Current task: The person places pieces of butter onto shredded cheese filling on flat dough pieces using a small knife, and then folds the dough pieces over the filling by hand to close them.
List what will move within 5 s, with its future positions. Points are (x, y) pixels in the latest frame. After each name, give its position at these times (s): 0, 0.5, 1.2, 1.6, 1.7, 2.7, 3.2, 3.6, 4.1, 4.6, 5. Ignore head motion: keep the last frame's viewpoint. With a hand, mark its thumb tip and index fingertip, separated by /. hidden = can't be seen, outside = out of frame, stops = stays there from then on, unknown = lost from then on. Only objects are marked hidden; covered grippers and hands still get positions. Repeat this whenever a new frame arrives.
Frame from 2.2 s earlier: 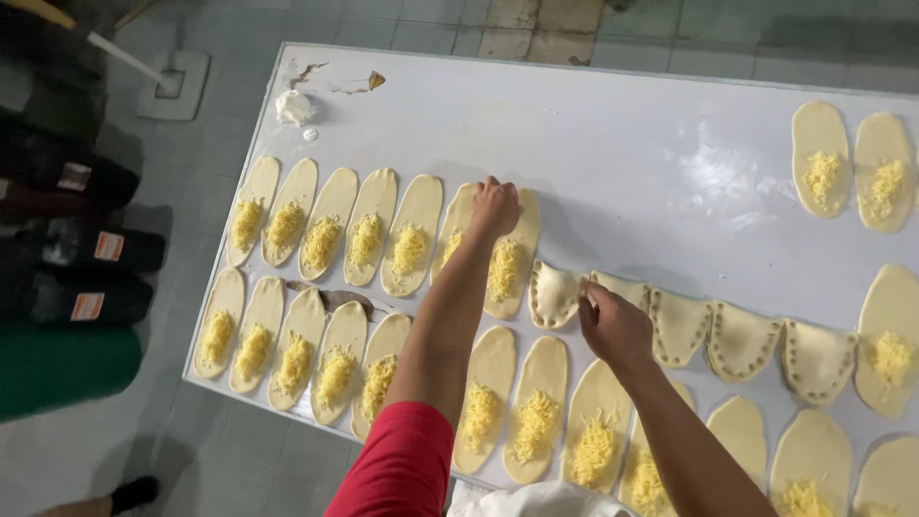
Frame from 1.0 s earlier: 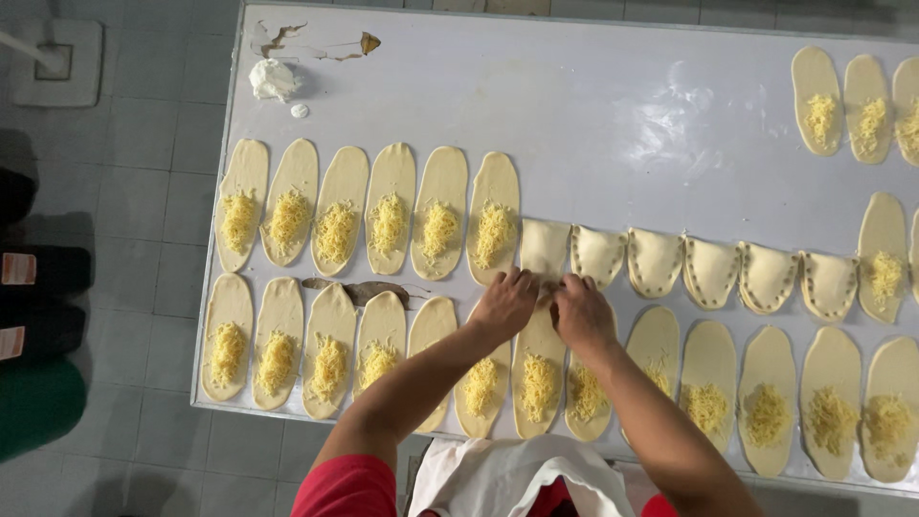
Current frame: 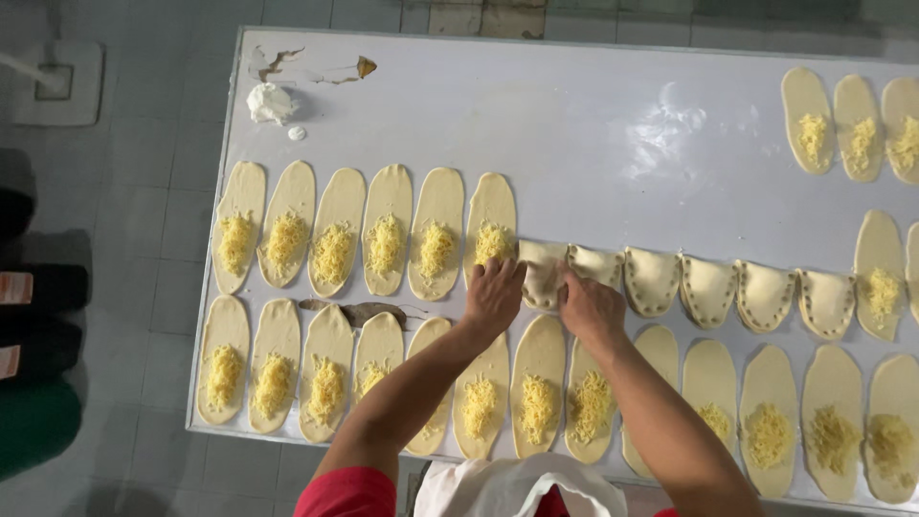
cheese-filled dough piece: (491, 233) (491, 233) (488, 263) (483, 269) (485, 270) (483, 270) (482, 272) (473, 272) stops
cheese-filled dough piece: (437, 236) (437, 236) (437, 236) (437, 236) (437, 236) (437, 236) (437, 236) (440, 239) (433, 260) stops
left hand: (511, 287)/(519, 265) (514, 258)/(518, 243) (494, 254)/(491, 243) (476, 301)/(481, 297) (475, 310)/(479, 303) (470, 289)/(473, 266) (469, 276)/(470, 256) (442, 184)/(433, 168) (430, 241)/(425, 229) (429, 280)/(433, 277) (452, 303)/(451, 290)
right hand: (568, 293)/(562, 265) (567, 272)/(564, 246) (511, 265)/(514, 239) (500, 304)/(497, 296) (501, 309)/(499, 301) (519, 294)/(515, 273) (522, 278)/(518, 258) (531, 268)/(529, 249) (454, 254)/(453, 227) (450, 282)/(448, 276) (469, 307)/(469, 295)

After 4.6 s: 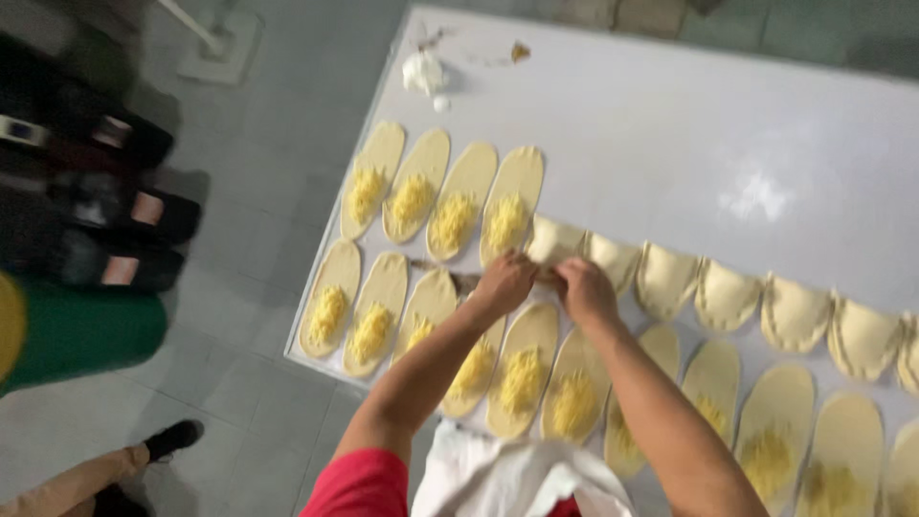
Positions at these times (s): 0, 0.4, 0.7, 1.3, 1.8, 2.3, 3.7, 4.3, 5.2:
cheese-filled dough piece: (511, 205) (511, 205) (511, 205) (511, 205) (511, 205) (514, 214) (505, 239) (504, 238) (486, 222)
left hand: (534, 273)/(538, 271) (555, 300)/(555, 287) (540, 298)/(548, 286) (531, 272)/(539, 254) (534, 252)/(542, 232) (534, 167)/(529, 152) (493, 283)/(505, 259) (491, 254)/(501, 234) (489, 182)/(486, 176)
right hand: (556, 279)/(554, 272) (572, 308)/(573, 296) (574, 304)/(572, 288) (584, 283)/(584, 266) (592, 270)/(592, 256) (598, 248)/(603, 231) (530, 289)/(532, 269) (539, 262)/(541, 240) (497, 233)/(510, 201)

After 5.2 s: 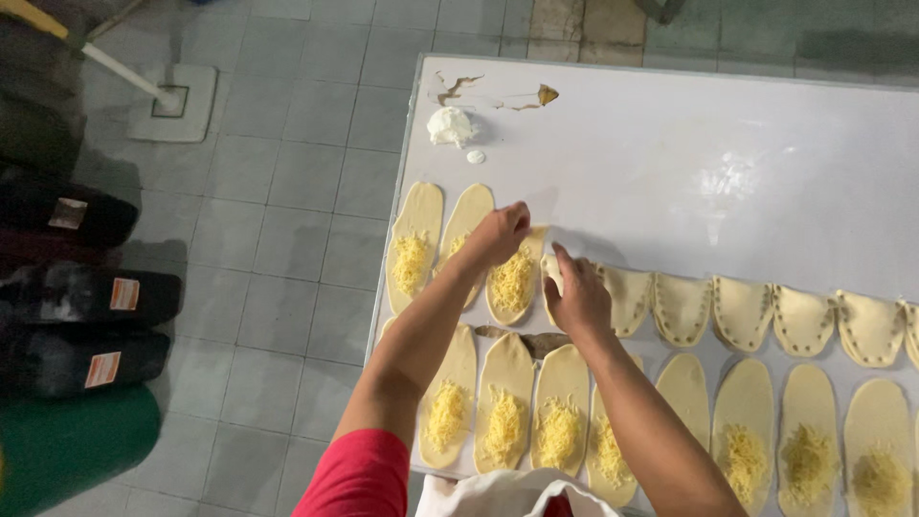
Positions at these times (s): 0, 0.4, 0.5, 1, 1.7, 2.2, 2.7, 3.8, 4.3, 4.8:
cheese-filled dough piece: (462, 234) (462, 234) (462, 234) (462, 234) (462, 234) (462, 234) (468, 254) (455, 271) stops
left hand: (531, 229)/(525, 223) (504, 300)/(507, 299) (499, 307)/(505, 306) (492, 336)/(498, 316) (486, 306)/(494, 281) (486, 285)/(493, 270) (479, 200)/(470, 184) (446, 306)/(457, 295) (449, 319)/(453, 302) (445, 291)/(446, 277)
right hand: (549, 281)/(557, 247) (527, 306)/(526, 299) (523, 311)/(523, 305) (527, 334)/(526, 330) (540, 311)/(538, 287) (542, 297)/(537, 277) (546, 286)/(547, 262) (477, 307)/(472, 299) (475, 319)/(468, 299) (489, 303)/(484, 280)

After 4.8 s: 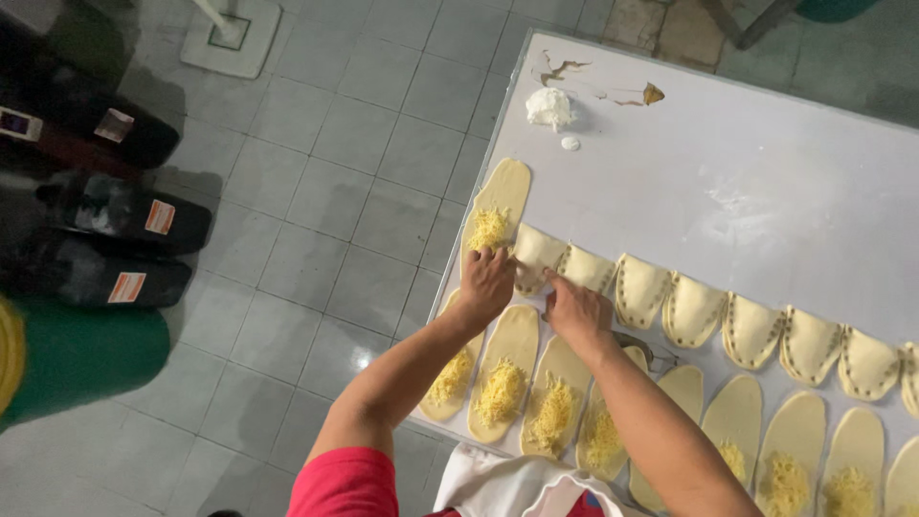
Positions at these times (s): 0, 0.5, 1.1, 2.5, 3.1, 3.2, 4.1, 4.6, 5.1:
cheese-filled dough piece: (494, 217) (494, 217) (497, 216) (489, 245) (488, 247) (487, 248) stops
left hand: (507, 273)/(510, 260) (509, 252)/(518, 238) (501, 177)/(489, 160) (475, 288)/(479, 284) (482, 283)/(483, 280) (476, 289)/(479, 285) (459, 293)/(471, 273) (459, 272)/(475, 251) (469, 245)/(478, 228)
right hand: (552, 293)/(549, 270) (562, 271)/(559, 252) (568, 299)/(572, 273) (499, 290)/(501, 275) (496, 289)/(496, 282) (495, 296)/(494, 289) (504, 304)/(503, 279) (511, 286)/(512, 262) (519, 269)/(522, 247)

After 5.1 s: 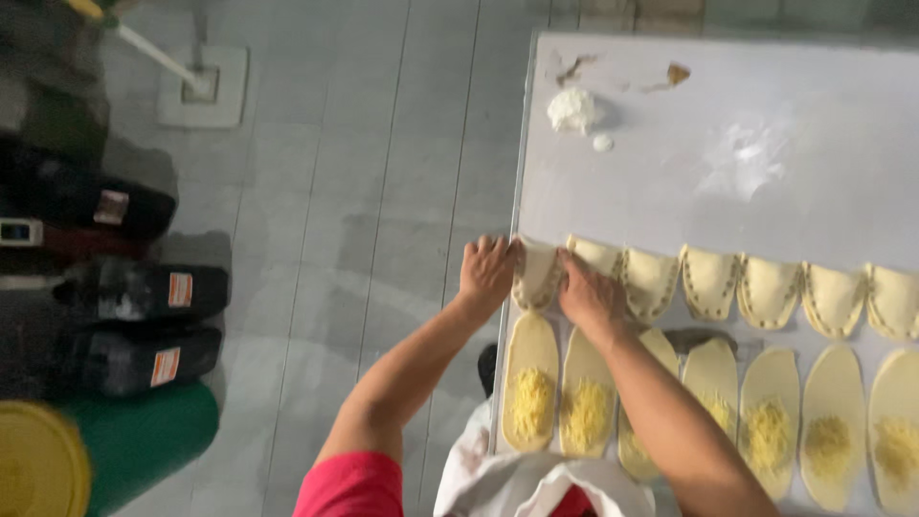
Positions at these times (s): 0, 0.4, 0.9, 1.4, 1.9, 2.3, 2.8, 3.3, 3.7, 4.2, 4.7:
cheese-filled dough piece: (530, 385) (530, 386) (533, 397) (530, 413) (530, 421) (530, 424) stops
left hand: (509, 262)/(514, 244) (528, 327)/(516, 313) (529, 350)/(523, 339) (513, 428)/(516, 421) (508, 455)/(517, 429) (497, 446)/(511, 417) (503, 456)/(515, 430) (498, 441)/(513, 418) (495, 427)/(509, 406) (493, 407)/(504, 381) (489, 394)/(500, 369)
right hand: (566, 277)/(562, 253) (587, 320)/(591, 298) (559, 374)/(566, 343) (538, 425)/(537, 415) (540, 457)/(533, 433) (543, 449)/(534, 425) (539, 463)/(534, 430) (552, 454)/(545, 422) (556, 432)/(547, 405) (556, 417)/(551, 388) (557, 407)/(553, 377)

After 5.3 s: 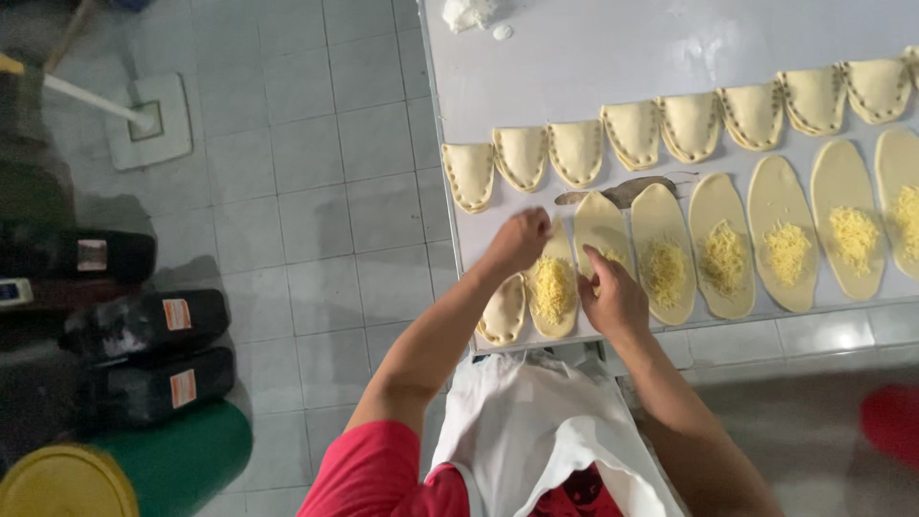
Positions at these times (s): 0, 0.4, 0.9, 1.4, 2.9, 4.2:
cheese-filled dough piece: (553, 283) (549, 288) (547, 290) (547, 294) (548, 299) (553, 305)
cheese-filled dough piece: (603, 240) (603, 240) (603, 240) (603, 240) (603, 240) (591, 267)
left hand: (551, 234)/(544, 229) (546, 312)/(548, 306) (539, 341)/(544, 324) (525, 340)/(538, 315) (518, 301)/(526, 278) (580, 203)/(569, 197)
right hand: (581, 280)/(586, 249) (568, 311)/(567, 301) (571, 343)/(566, 333) (579, 330)/(568, 309) (580, 297)/(571, 271) (621, 295)/(617, 268)

